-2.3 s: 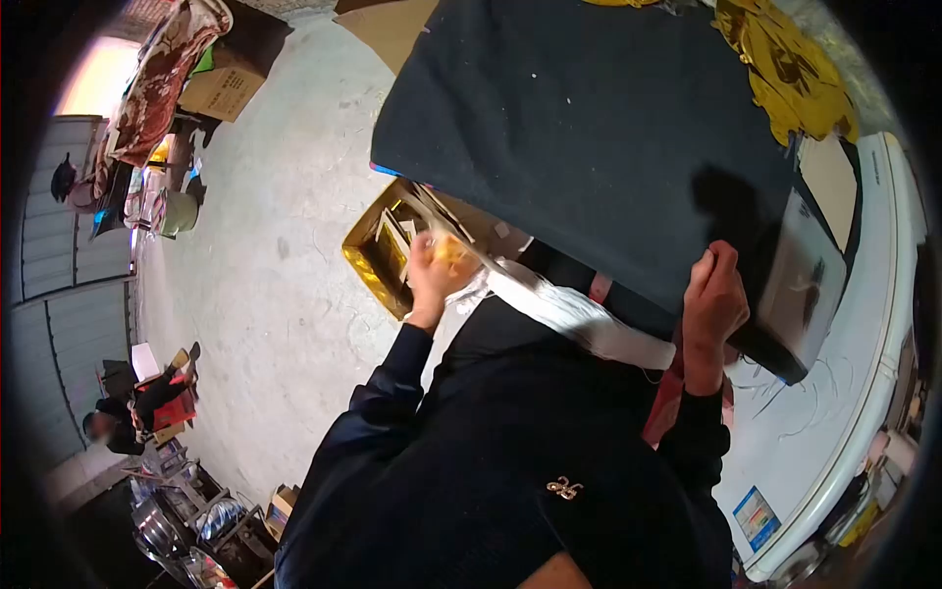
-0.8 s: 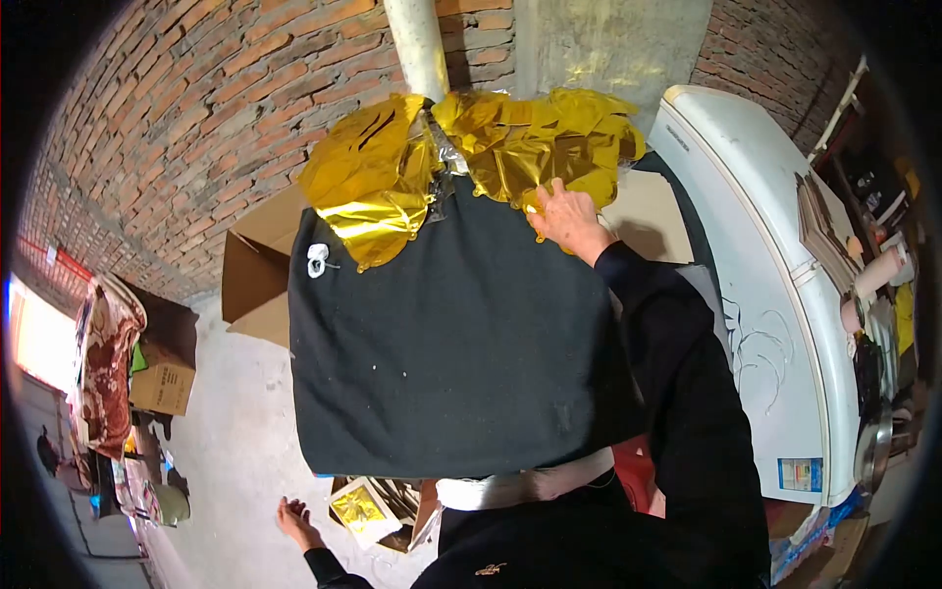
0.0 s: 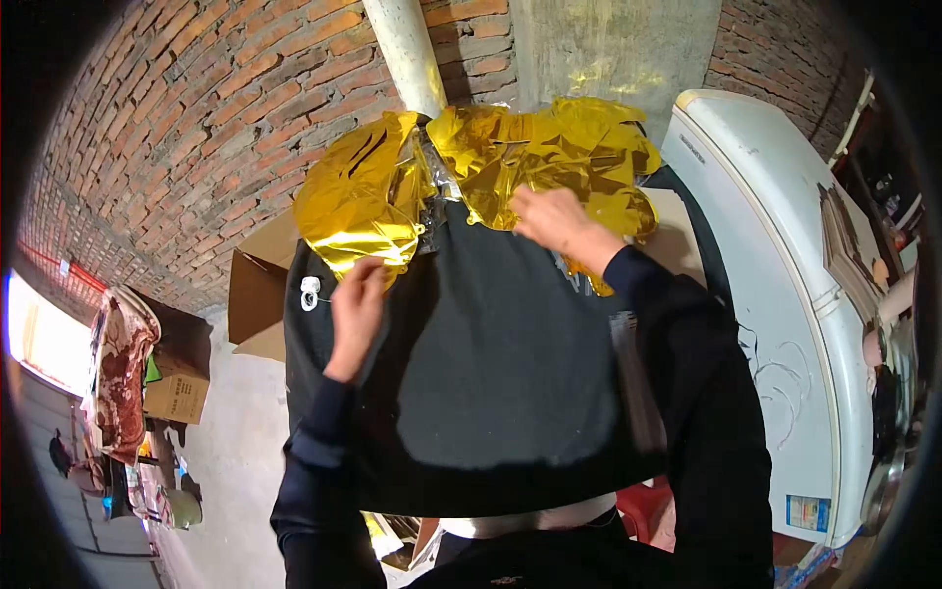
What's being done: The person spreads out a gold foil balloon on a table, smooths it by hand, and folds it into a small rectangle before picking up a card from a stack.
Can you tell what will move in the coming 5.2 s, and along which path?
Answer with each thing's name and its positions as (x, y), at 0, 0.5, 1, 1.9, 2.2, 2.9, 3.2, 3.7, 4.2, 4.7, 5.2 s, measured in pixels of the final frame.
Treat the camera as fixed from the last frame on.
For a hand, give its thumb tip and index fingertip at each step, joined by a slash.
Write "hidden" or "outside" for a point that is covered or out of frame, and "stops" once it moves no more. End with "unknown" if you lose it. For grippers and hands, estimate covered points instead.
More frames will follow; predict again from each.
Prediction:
gold foil letter A balloon: (508, 165) (501, 160) (482, 165) (487, 168) (488, 130) (499, 116) (598, 56) (718, 59) (586, 118) (479, 220) (444, 147)
left hand: (381, 272)/(384, 262) (453, 194)/(447, 192) (454, 200)/(455, 204) (448, 168)/(453, 177) (445, 197)/(433, 203) (520, 181)/(497, 136) (521, 189)/(496, 151) (520, 162)/(484, 135) (475, 115)/(453, 90) (380, 214)/(380, 207) (293, 176)/(286, 160)
right hand: (515, 230)/(520, 209) (499, 209)/(501, 206) (473, 197)/(491, 198) (463, 145)/(470, 146) (509, 57)/(511, 57) (487, 55)/(489, 58) outside outside (404, 20)/(413, 14) (357, 112)/(380, 89) outside

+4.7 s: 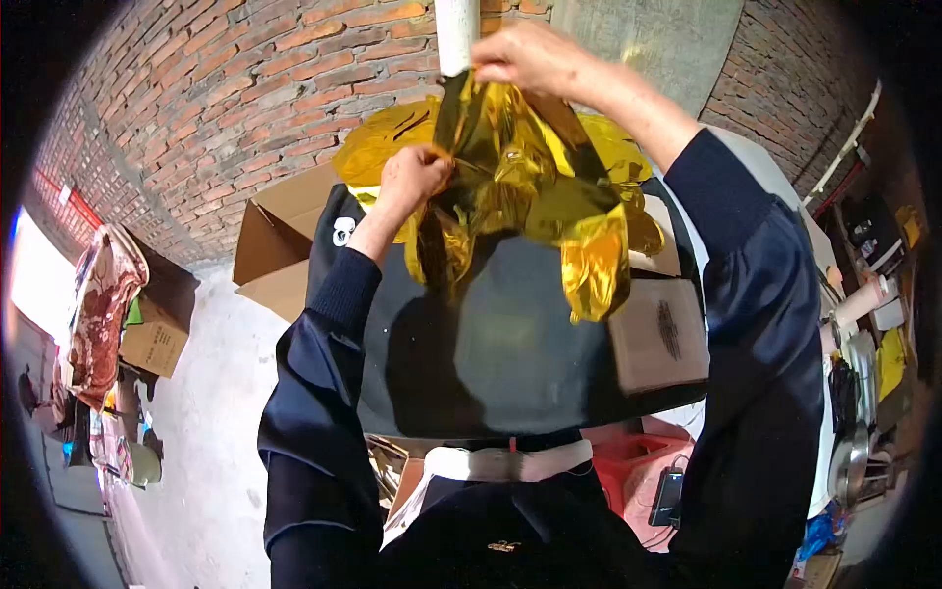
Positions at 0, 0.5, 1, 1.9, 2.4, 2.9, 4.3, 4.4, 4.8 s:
gold foil letter A balloon: (515, 184) (515, 119) (459, 327) (460, 315) (475, 317) stops
small thin peach-colored piece: hidden hidden hidden (840, 289) (840, 289) (840, 289) (820, 247) (796, 248) (700, 335)
left hand: (448, 161)/(443, 158) (404, 109)/(394, 99) (383, 316)/(393, 308) (529, 344)/(514, 290) (655, 562)/(720, 520) (763, 557)/(758, 551) (578, 349)/(580, 335) (610, 355)/(612, 320) (646, 356)/(673, 322)
right hand: (474, 79)/(490, 70) outside (473, 427)/(471, 419) (575, 309)/(553, 307) (741, 376)/(743, 356) (808, 297)/(816, 291) (816, 252)/(820, 236) (800, 261)/(789, 231) (696, 363)/(659, 292)

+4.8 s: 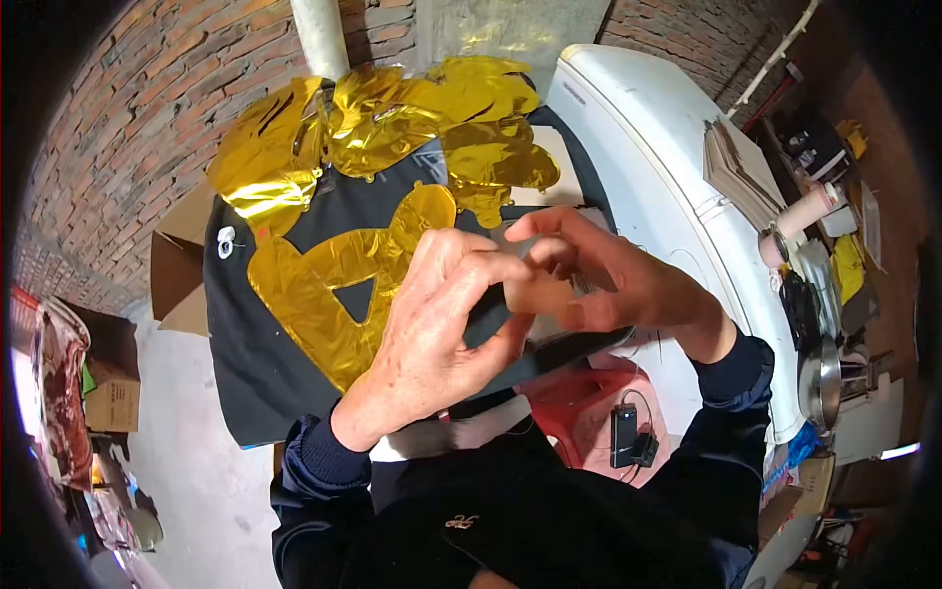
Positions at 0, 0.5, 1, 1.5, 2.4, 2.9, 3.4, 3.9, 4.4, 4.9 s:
gold foil letter balloon with long neck: (495, 165) (495, 165) (495, 165) (495, 165) (495, 165) (495, 165) (495, 165) (484, 159) (464, 112) (332, 102)
small thin peach-colored piece: (536, 294) (530, 568) hidden hidden hidden hidden (746, 146) (746, 146) (746, 146) hidden
left hand: (505, 318)/(521, 274) (491, 571)/(468, 573) (454, 501)/(412, 501) (354, 349)/(335, 323) (323, 318)/(321, 306) (335, 308)/(334, 297) (353, 319)/(335, 328) (405, 338)/(382, 300) (407, 339)/(374, 294) (333, 242)/(261, 197)
right hand: (562, 323)/(514, 235) (542, 555)/(531, 523) outside (579, 563)/(585, 530) (759, 138)/(768, 153) (746, 152)/(758, 163) (637, 145)/(647, 152) (503, 185)/(500, 171) (507, 51)/(516, 51) outside

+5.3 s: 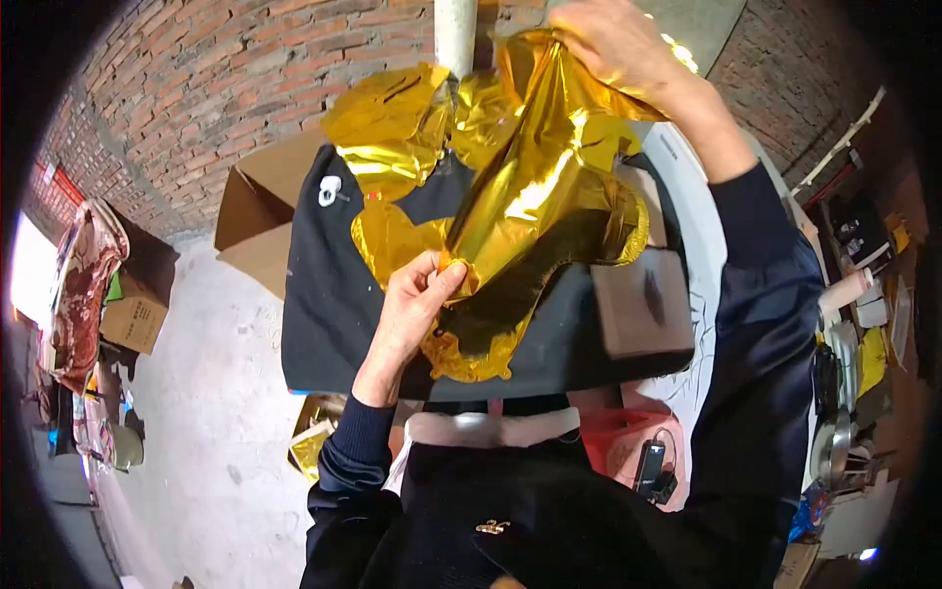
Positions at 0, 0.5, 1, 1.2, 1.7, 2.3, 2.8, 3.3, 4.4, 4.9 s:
gold foil letter balloon with long neck: (537, 199) (484, 277) (484, 279) (474, 275) (470, 294) (474, 288) (476, 278) (473, 270) (468, 283) (468, 283)
left hand: (461, 266)/(466, 272) (440, 314)/(441, 323) (437, 322)/(435, 316) (436, 325)/(431, 316) (430, 336)/(416, 317) (436, 349)/(428, 328) (465, 309)/(456, 268) (494, 312)/(481, 269) (416, 303)/(403, 267) (463, 300)/(454, 259)
right hand: (559, 41)/(564, 38) (473, 174)/(470, 162) (469, 173)/(470, 170) (455, 169)/(459, 164) (447, 179)/(448, 171) (446, 191)/(440, 176) (461, 176)/(452, 175) (454, 180)/(439, 165) (498, 286)/(491, 249) (499, 286)/(491, 250)

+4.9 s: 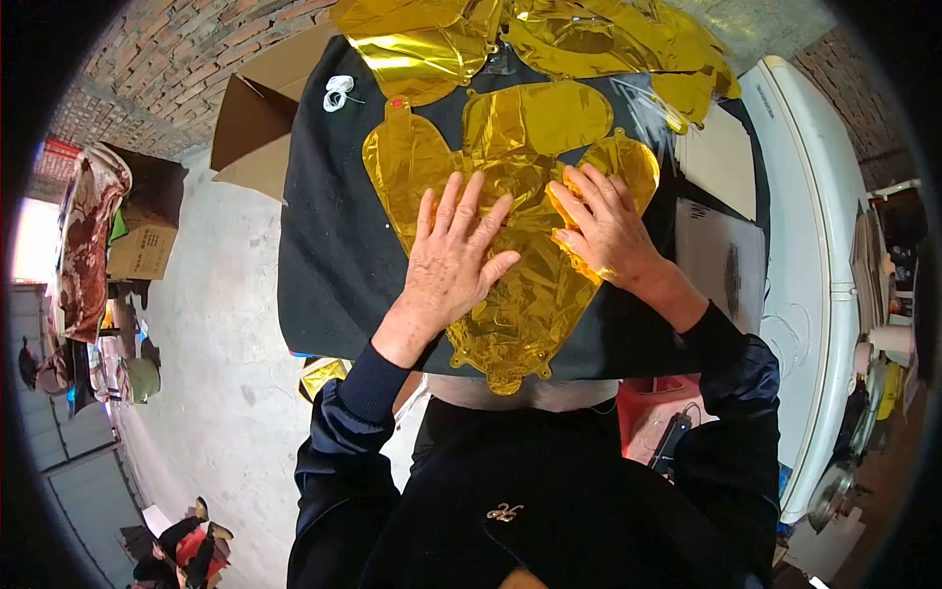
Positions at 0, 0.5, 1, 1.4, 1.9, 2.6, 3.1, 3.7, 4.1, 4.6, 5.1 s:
rounded gold foil letter balloon: (417, 44) (417, 44) (417, 44) (417, 44) outside outside (356, 3) outside (344, 0) outside outside
left hand: (516, 255)/(508, 197) (523, 259)/(512, 204) (522, 259)/(515, 199) (525, 262)/(507, 189) (460, 165)/(429, 98) (389, 91)/(378, 78) (388, 86)/(376, 67) (389, 80)/(378, 65) (374, 75)/(370, 57) (376, 77)/(370, 56) (391, 83)/(374, 59)
right hand: (562, 234)/(558, 186) (492, 231)/(476, 173) (550, 123)/(555, 83) (485, 83)/(477, 60) (427, 97)/(432, 79) (433, 90)/(433, 80) (431, 100)/(425, 84) (449, 1)/outside (447, 49)/(439, 48) (424, 79)/(420, 67) (425, 11)/(448, 12)

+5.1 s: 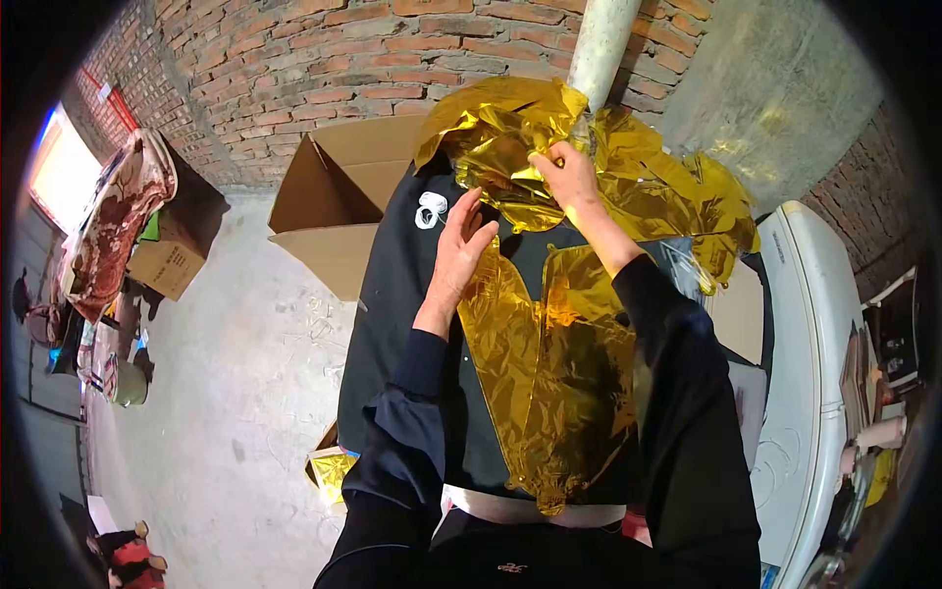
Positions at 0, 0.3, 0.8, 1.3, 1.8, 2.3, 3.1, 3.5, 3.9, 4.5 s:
rounded gold foil letter balloon: (500, 133) (586, 49) (674, 121) (784, 146) (802, 280) (787, 301) (806, 290) (811, 274) (822, 260) (766, 277)
left hand: (493, 225)/(477, 191) (505, 234)/(491, 199) (611, 164)/(562, 80) unknown
right hand: (530, 157)/(546, 161) (690, 17)/(701, 22) (758, 46)/(760, 34) unknown

